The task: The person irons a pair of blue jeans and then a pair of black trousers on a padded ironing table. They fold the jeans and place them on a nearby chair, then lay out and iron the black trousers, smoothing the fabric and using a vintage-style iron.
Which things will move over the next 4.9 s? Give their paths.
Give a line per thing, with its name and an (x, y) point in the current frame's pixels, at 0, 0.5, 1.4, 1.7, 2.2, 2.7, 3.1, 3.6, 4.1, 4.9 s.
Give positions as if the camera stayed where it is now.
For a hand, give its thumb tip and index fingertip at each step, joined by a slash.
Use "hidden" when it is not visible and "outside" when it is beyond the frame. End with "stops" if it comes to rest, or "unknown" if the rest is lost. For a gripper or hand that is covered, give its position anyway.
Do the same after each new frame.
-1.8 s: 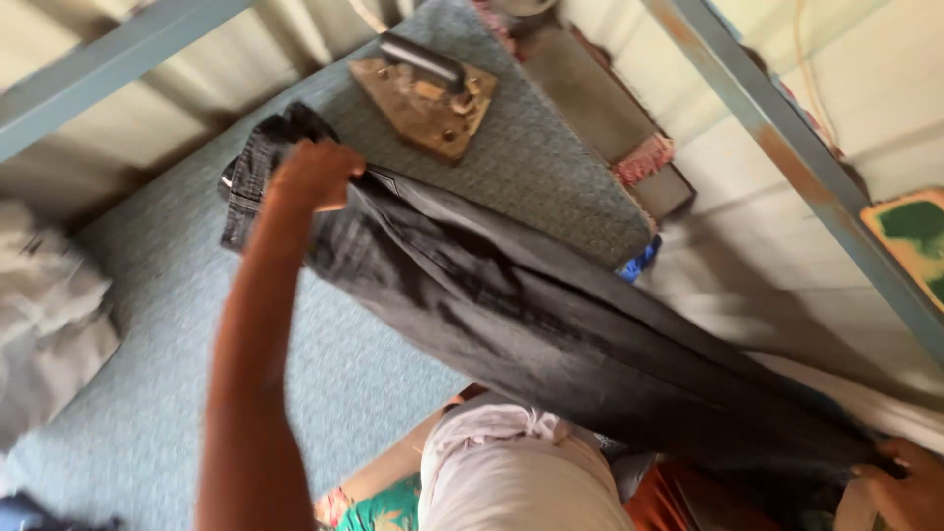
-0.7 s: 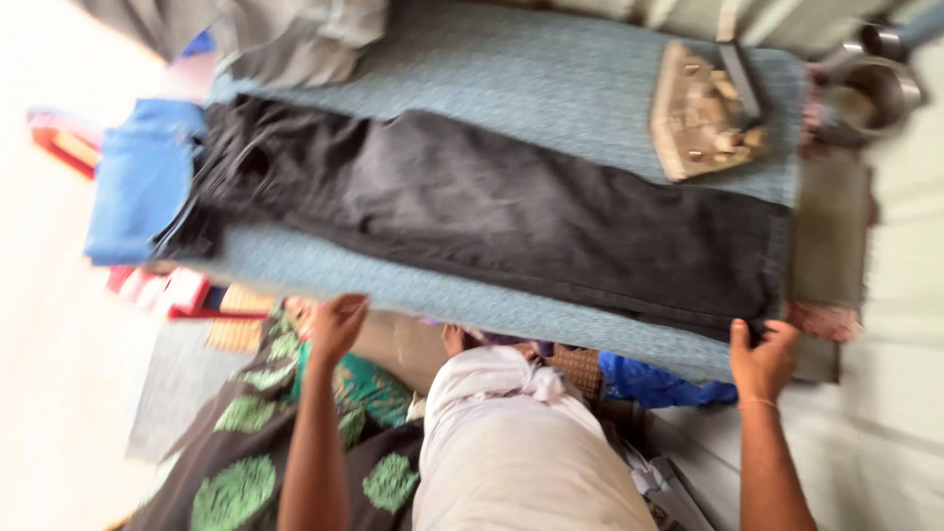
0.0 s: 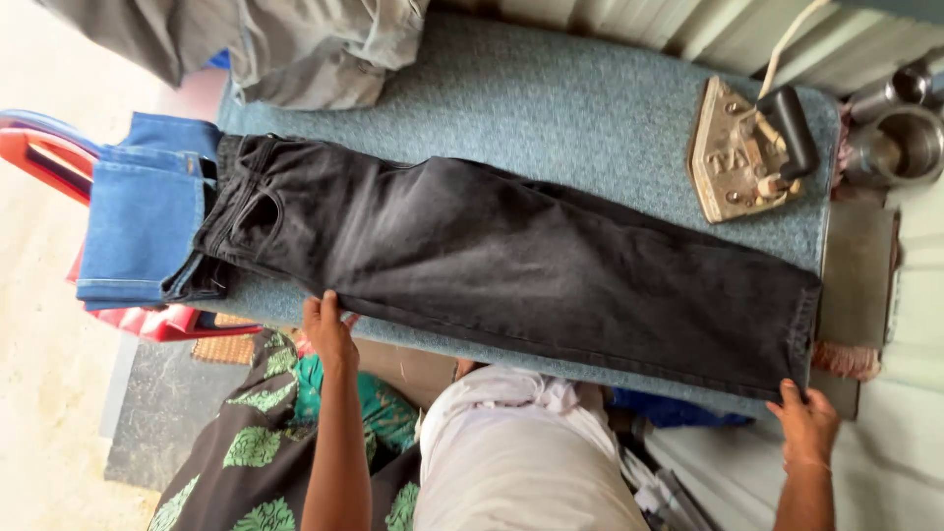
black trousers: (501, 263) (496, 262) (486, 222) (510, 230) (493, 233) (513, 235) (509, 234) (511, 236) (492, 220) (456, 203)
left hand: (331, 284)/(332, 291) (361, 290)/(367, 301) (428, 286)/(430, 314) (429, 288)/(434, 311) (458, 301)/(441, 312) (607, 328)/(599, 282) (613, 334)/(612, 285) (615, 305)/(605, 264) (446, 61)/(446, 58) (419, 153)/(415, 90)
right hand: (788, 379)/(791, 385) (776, 371)/(793, 378) (782, 335)/(795, 344) (815, 332)/(816, 342) (789, 362)/(793, 378) (795, 392)/(788, 394) (779, 397)/(781, 399) (709, 332)/(751, 305) (545, 282)/(556, 245) (477, 209)/(504, 187)

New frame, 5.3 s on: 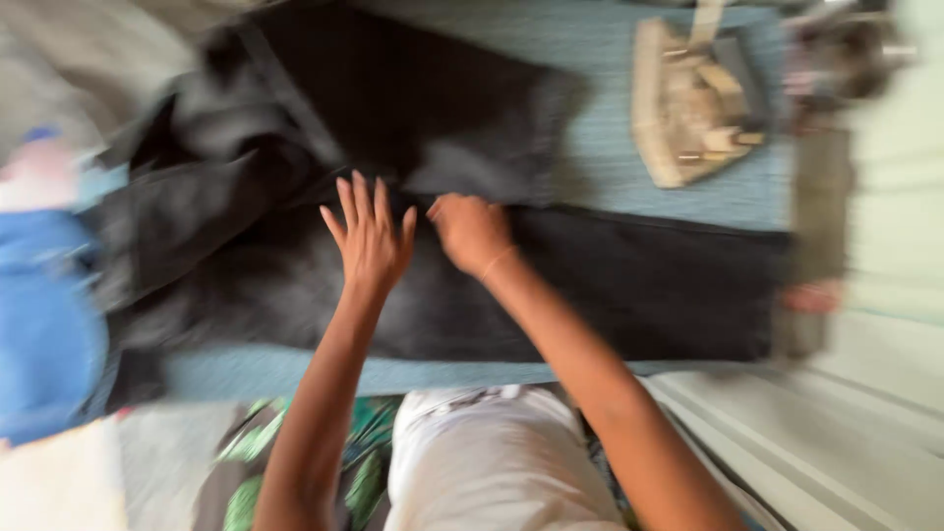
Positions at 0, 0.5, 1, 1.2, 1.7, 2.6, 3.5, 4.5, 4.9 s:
black trousers: (420, 221) (412, 215) (416, 217) (435, 219) (431, 237) (376, 226) (364, 214) (412, 211) (415, 209)
left hand: (415, 218)/(385, 184) (522, 214)/(516, 192) (533, 190)/(522, 186) (560, 220)/(555, 195) (624, 289)/(598, 240) (191, 190)/(156, 186) (193, 130)/(169, 77) (161, 205)/(163, 198) (143, 197)/(153, 201)
right hand: (441, 217)/(441, 208) (774, 249)/(782, 229) (772, 219)/(778, 213) (769, 235)/(799, 216) (741, 294)/(765, 276) (419, 243)/(428, 189) (365, 233)/(361, 191) (366, 216)/(363, 179) (358, 220)/(360, 175)

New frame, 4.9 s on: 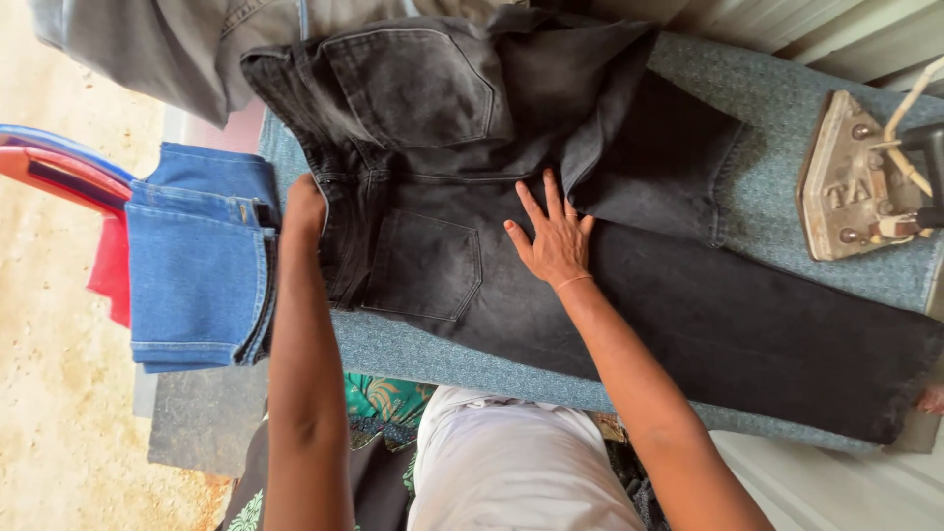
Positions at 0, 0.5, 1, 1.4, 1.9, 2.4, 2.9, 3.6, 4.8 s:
black trousers: (546, 221) (544, 218) (527, 227) (527, 227) (527, 227) (527, 227) (535, 231) (548, 215) (548, 215)
left hand: (324, 160)/(323, 163) (343, 185)/(323, 167) (428, 233)/(378, 204) (433, 275)/(388, 245) (677, 270)/(668, 230) (753, 376)/(758, 323) (788, 404)/(809, 370) (566, 286)/(544, 261) (543, 237)/(548, 208)
right hand: (507, 223)/(519, 181) (500, 229)/(518, 182) (497, 243)/(513, 199) (795, 356)/(845, 343) (765, 313)/(797, 286) (828, 401)/(862, 385) (843, 416)/(835, 429) (797, 363)/(829, 342) (586, 244)/(603, 201)

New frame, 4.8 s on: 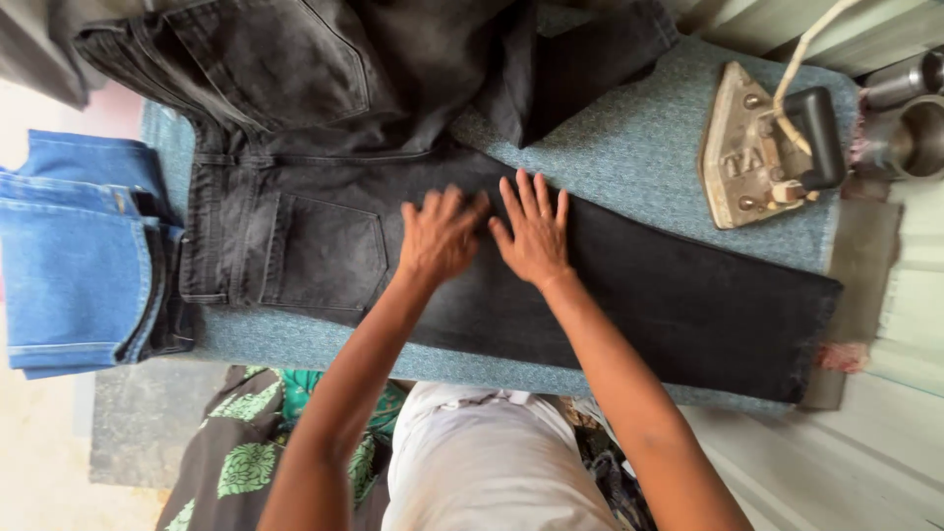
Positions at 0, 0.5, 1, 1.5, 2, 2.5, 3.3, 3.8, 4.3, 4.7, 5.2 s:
black trousers: (465, 207) (465, 207) (461, 188) (492, 206) (494, 205) (503, 210) (454, 209) (466, 212) (484, 228) (458, 215) (455, 213)
left hand: (446, 218)/(449, 189) (303, 240)/(262, 212) (224, 169)/(180, 151) (257, 183)/(242, 180) (275, 192)/(268, 182) (340, 232)/(347, 227) (353, 223)/(345, 237) (350, 215)/(346, 229) (310, 190)/(324, 197) (204, 178)/(229, 171) (237, 160)/(213, 140)
right hand: (490, 223)/(504, 179) (434, 250)/(441, 204) (347, 230)/(352, 182) (330, 217)/(345, 225) (341, 223)/(351, 239) (317, 239)/(329, 242) (227, 233)/(251, 216) (215, 224)/(245, 211) (404, 223)/(424, 184) (395, 218)/(407, 176) (371, 221)/(396, 172)

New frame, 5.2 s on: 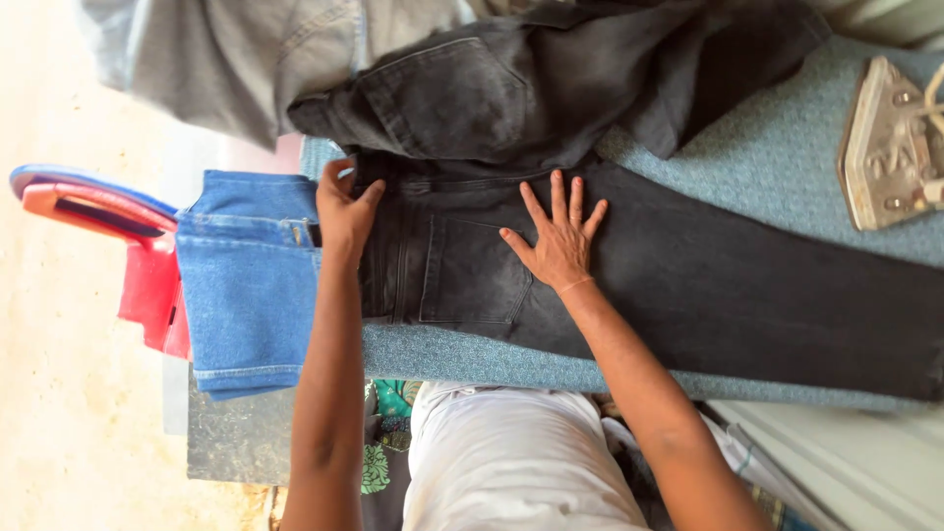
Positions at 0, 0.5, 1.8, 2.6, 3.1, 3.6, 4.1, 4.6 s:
left hand: (379, 181)/(353, 163) (475, 235)/(456, 196) (701, 263)/(702, 223) (626, 377)/(631, 386) (632, 351)/(626, 359) (636, 329)/(638, 335) (456, 290)/(449, 302) (457, 301)/(454, 306)
right hand: (501, 233)/(523, 184) (506, 227)/(523, 183) (848, 288)/(894, 269) outside outside (874, 255)/(844, 272) (816, 300)/(776, 295) (654, 273)/(637, 233)

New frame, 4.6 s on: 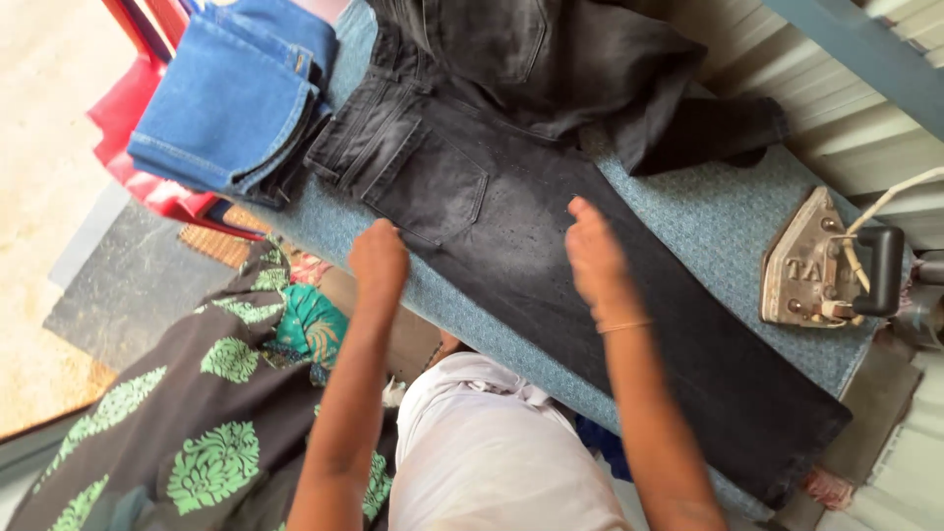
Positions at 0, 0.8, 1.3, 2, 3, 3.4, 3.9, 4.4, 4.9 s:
left hand: (403, 225)/(399, 231) (529, 204)/(547, 185) (584, 225)/(602, 196) (612, 351)/(604, 304) (602, 345)/(596, 299) (601, 341)/(596, 296) (606, 338)/(604, 293) (549, 319)/(544, 315) (512, 319)/(504, 326)
right hand: (579, 255)/(580, 218) (487, 293)/(504, 256) (512, 287)/(532, 260) (640, 404)/(673, 386) (752, 489)/(739, 495) (725, 453)/(737, 443) (918, 472)/outside outside (863, 283)/(881, 274)

